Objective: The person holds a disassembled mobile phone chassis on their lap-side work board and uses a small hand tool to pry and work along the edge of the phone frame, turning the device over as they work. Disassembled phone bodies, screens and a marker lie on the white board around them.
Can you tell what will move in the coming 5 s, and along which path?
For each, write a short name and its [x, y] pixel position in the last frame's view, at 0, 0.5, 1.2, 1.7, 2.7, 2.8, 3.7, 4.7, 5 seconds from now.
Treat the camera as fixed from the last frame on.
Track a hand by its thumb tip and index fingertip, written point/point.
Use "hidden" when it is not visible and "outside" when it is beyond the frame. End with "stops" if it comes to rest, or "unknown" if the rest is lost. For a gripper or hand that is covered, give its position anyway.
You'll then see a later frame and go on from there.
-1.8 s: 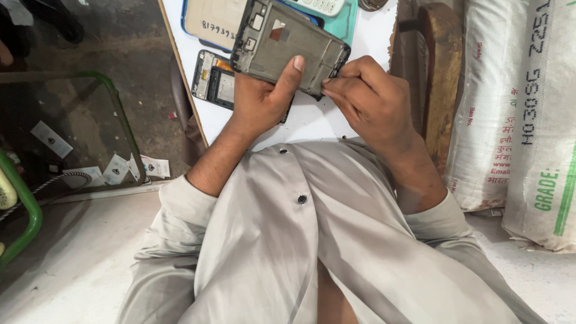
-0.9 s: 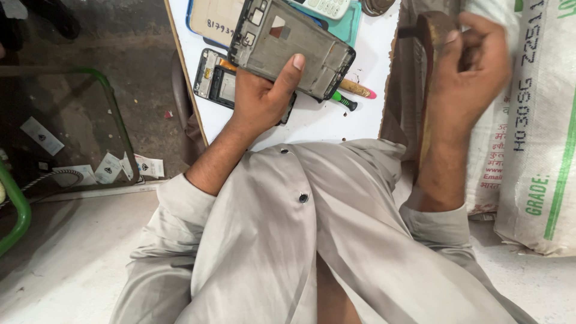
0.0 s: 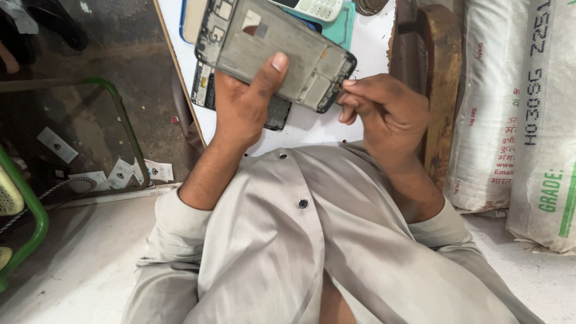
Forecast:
gray phone chassis: [275, 54] [255, 51] [267, 55] [268, 56] [280, 97] [281, 98] [253, 66] [259, 63] [258, 61]
small metal pry blade: hidden hidden [324, 83] [320, 86] hidden hidden [312, 100] [324, 85] [324, 82]
left hand: [280, 59]/[277, 42] [288, 77]/[297, 77] [302, 79]/[302, 84] [305, 78]/[303, 84] [310, 90]/[321, 72] [313, 89]/[323, 71] [280, 87]/[282, 93] [288, 80]/[287, 99] [286, 79]/[285, 95]
right hand: [351, 96]/[349, 84] [331, 95]/[328, 77] [331, 91]/[330, 81] [329, 96]/[328, 85] [326, 90]/[323, 88] [326, 93]/[322, 90] [324, 99]/[322, 99] [337, 88]/[334, 86] [337, 88]/[332, 78]

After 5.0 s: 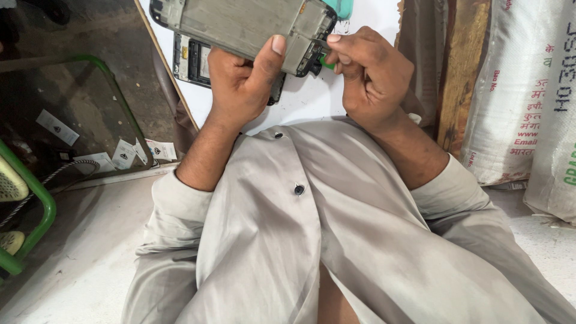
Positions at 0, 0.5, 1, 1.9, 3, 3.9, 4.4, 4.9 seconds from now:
gray phone chassis: [243, 22] [245, 22] [246, 22] [247, 24] [255, 26] outside stops
small metal pry blade: [321, 43] [326, 40] [323, 44] [324, 48] [323, 52] [319, 14] stops
left hand: [278, 42]/[278, 63] [282, 42]/[280, 63] [283, 42]/[280, 65] [283, 42]/[280, 67] [284, 49]/[287, 54] [279, 13]/[286, 3] stops
right hand: [338, 50]/[332, 39] [342, 43]/[333, 39] [340, 46]/[333, 41] [343, 48]/[334, 43] [344, 48]/[334, 50] [330, 10]/outside [328, 11]/outside [328, 14]/[320, 1]

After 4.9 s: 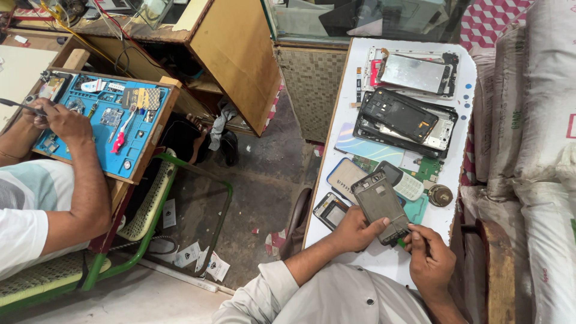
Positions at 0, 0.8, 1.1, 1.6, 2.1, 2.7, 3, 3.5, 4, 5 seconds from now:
gray phone chassis: [382, 208] [385, 203] [386, 205] [386, 205] [386, 204] [387, 203] [388, 197] [395, 196] stops
left hand: [387, 221]/[390, 218] [391, 227]/[393, 221] [391, 226]/[393, 223] [391, 229]/[393, 221] [392, 228]/[394, 221] [392, 224]/[394, 216] [392, 219]/[393, 202] [396, 216]/[393, 191] stops

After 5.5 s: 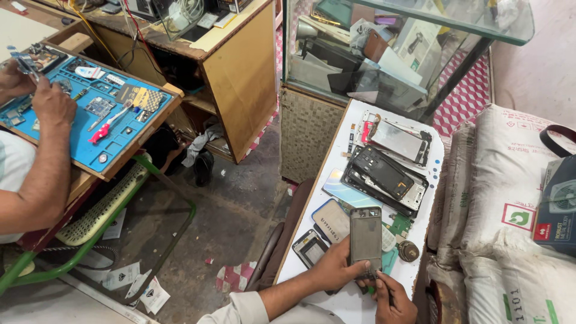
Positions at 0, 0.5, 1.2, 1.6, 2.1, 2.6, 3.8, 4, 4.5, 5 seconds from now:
gray phone chassis: [365, 243] [367, 245] [368, 247] [365, 245] [366, 247] [366, 247] [364, 251] [363, 253] stops
small metal pry blade: [375, 274] [374, 276] [375, 276] [376, 279] [372, 277] [371, 279] [371, 285] [370, 287] [369, 294] [369, 294]
left hand: [366, 264]/[367, 238] [368, 267]/[371, 244] [369, 269]/[370, 246] [368, 267]/[370, 248] [367, 266]/[370, 250] [367, 266]/[369, 251] [365, 271]/[365, 256] [366, 273]/[366, 260] [361, 272]/[360, 266] [361, 274]/[359, 269]
right hand: [379, 278]/[378, 271] [378, 279]/[378, 271] [378, 285]/[381, 275] [379, 287]/[381, 277] [374, 286]/[377, 276] [374, 287]/[376, 277] [374, 289]/[376, 285] [371, 295]/[373, 293] [374, 296]/[376, 290] [376, 299]/[375, 293]

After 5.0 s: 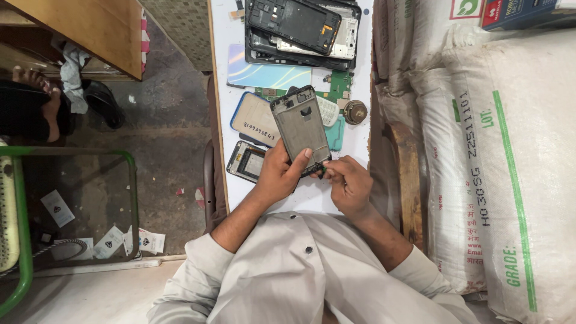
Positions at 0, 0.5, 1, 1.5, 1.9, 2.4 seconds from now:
left hand: [308, 150]/[305, 143] [309, 153]/[306, 145] [311, 155]/[306, 150] [309, 154]/[308, 152] [309, 155]/[312, 159] [310, 152]/[307, 157]

